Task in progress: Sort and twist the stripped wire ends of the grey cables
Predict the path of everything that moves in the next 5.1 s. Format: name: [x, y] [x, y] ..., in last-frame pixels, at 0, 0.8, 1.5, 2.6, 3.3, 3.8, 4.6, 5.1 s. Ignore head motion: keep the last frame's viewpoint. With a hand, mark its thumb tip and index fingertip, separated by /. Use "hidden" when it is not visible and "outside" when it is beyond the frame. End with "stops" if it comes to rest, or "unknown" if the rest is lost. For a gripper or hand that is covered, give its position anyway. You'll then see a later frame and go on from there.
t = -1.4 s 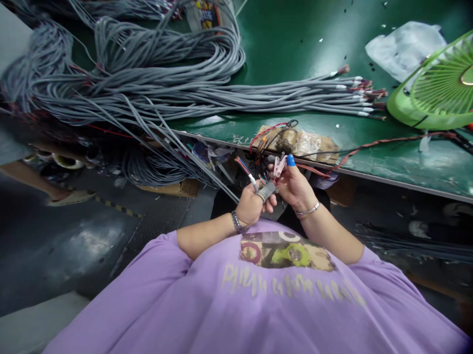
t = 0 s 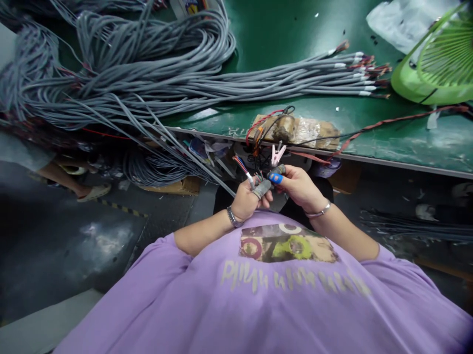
grey cable with stripped coloured wire ends: [256, 185] [255, 178] [254, 181] [255, 176] [254, 179] [261, 183] [260, 185] [243, 178]
left hand: [272, 182]/[268, 190] [275, 170]/[272, 181] [274, 176]/[270, 185] [273, 171]/[269, 180] [269, 175]/[266, 179] [270, 180]/[266, 177] [269, 184]/[263, 182] [259, 173]/[256, 183]
right hand: [269, 178]/[273, 179] [289, 133]/[272, 153] [294, 136]/[272, 153] [284, 137]/[273, 153] [281, 143]/[274, 153] [287, 139]/[275, 156] [291, 138]/[274, 153] [289, 150]/[276, 165]

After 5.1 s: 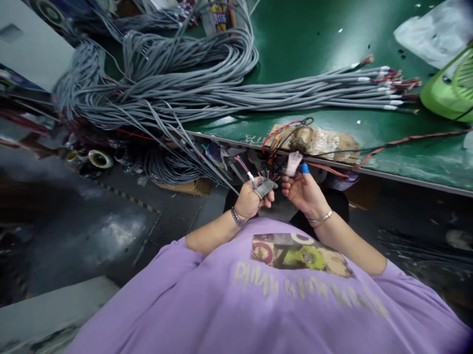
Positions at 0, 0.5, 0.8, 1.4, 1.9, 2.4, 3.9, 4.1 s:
grey cable with stripped coloured wire ends: [256, 184] [263, 186] [271, 189] [292, 204] [283, 196] [275, 193] stops
left hand: [273, 181]/[269, 190] [280, 186]/[284, 184] [283, 192]/[283, 183] [293, 217]/[294, 215] [290, 203]/[283, 202] [284, 199]/[275, 198] [281, 194]/[276, 203] [278, 193]/[274, 201]
right hand: [305, 159]/[291, 173] [296, 179]/[295, 184] [295, 187]/[296, 196] [293, 209]/[291, 202] [286, 193]/[288, 190] [276, 190]/[282, 190] stops

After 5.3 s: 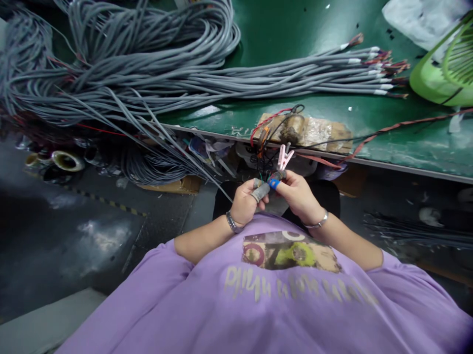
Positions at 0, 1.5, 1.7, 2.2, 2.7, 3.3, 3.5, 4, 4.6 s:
grey cable with stripped coloured wire ends: [265, 184] [276, 183] [276, 183] [276, 183] [277, 185] [275, 184] [275, 185] [274, 188] [274, 183]
left hand: [270, 185]/[265, 195] [285, 181]/[278, 187] [285, 182]/[277, 188] [285, 182]/[278, 189] [288, 184]/[276, 192] [285, 181]/[274, 190] [285, 183]/[274, 191] [284, 187]/[274, 195] [283, 180]/[272, 190]
right hand: [268, 183]/[272, 183] [297, 136]/[279, 157] [297, 136]/[281, 157] [303, 135]/[280, 157] [293, 145]/[280, 157] [296, 138]/[278, 156] [295, 136]/[280, 154] [301, 140]/[281, 156] [293, 143]/[280, 156]

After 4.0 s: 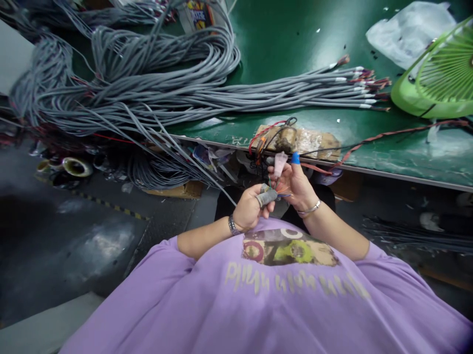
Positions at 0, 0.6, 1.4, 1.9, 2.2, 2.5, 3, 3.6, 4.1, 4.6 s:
left hand: [278, 191]/[270, 199] [277, 185]/[268, 194] [277, 186]/[269, 195] [276, 185]/[267, 194] stops
right hand: [294, 149]/[276, 163] [287, 151]/[276, 163] [290, 148]/[275, 163] [286, 154]/[277, 161] [287, 153]/[277, 162] [285, 152]/[276, 161] [292, 149]/[276, 162] [286, 155]/[277, 164] [286, 154]/[281, 168] [288, 146]/[276, 161]

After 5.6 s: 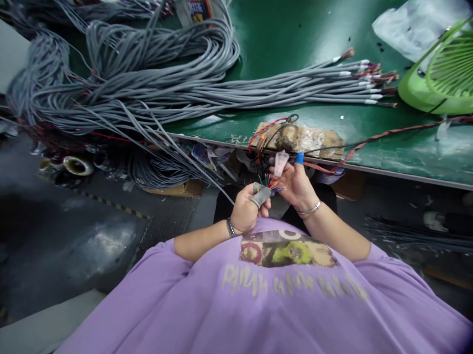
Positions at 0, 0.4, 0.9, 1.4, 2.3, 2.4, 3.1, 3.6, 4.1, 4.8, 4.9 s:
grey cable with stripped coloured wire ends: [265, 188] [267, 186] [268, 184] [268, 185] [270, 201] [270, 196] [266, 194] [263, 190] stops
left hand: [272, 189]/[264, 197] [273, 186]/[267, 194] [274, 183]/[268, 191] [274, 185]/[267, 194] [284, 208]/[277, 209] [283, 202]/[276, 207] [278, 197]/[274, 204] [274, 191]/[271, 198] stops
right hand: [300, 148]/[278, 164] [286, 151]/[278, 163] [291, 149]/[276, 165] [295, 146]/[277, 162] [272, 198]/[277, 199] [277, 193]/[278, 192] [268, 191]/[274, 191] stops

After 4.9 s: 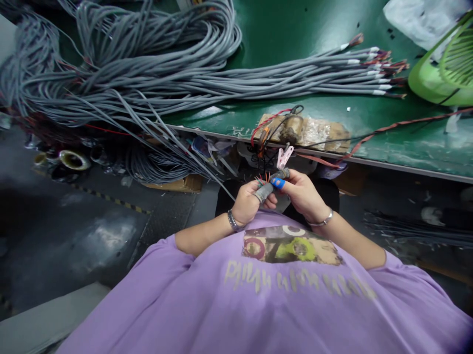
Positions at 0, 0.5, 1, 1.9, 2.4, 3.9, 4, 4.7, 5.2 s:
grey cable with stripped coloured wire ends: [265, 183] [263, 181] [267, 180] [274, 179] [273, 182] [271, 181] stops
left hand: [273, 185]/[271, 192] [271, 181]/[267, 188] [277, 182]/[272, 188] [284, 179]/[279, 185] [283, 181]/[278, 188] [280, 181]/[275, 188] [279, 180]/[273, 187] [279, 175]/[274, 182] [283, 179]/[277, 185]
right hand: [272, 181]/[275, 181] [272, 182]/[277, 183] [303, 144]/[280, 164] [294, 135]/[279, 154] [291, 143]/[279, 156] [294, 141]/[280, 156] [289, 145]/[279, 155] [293, 139]/[280, 157] [291, 139]/[281, 155]

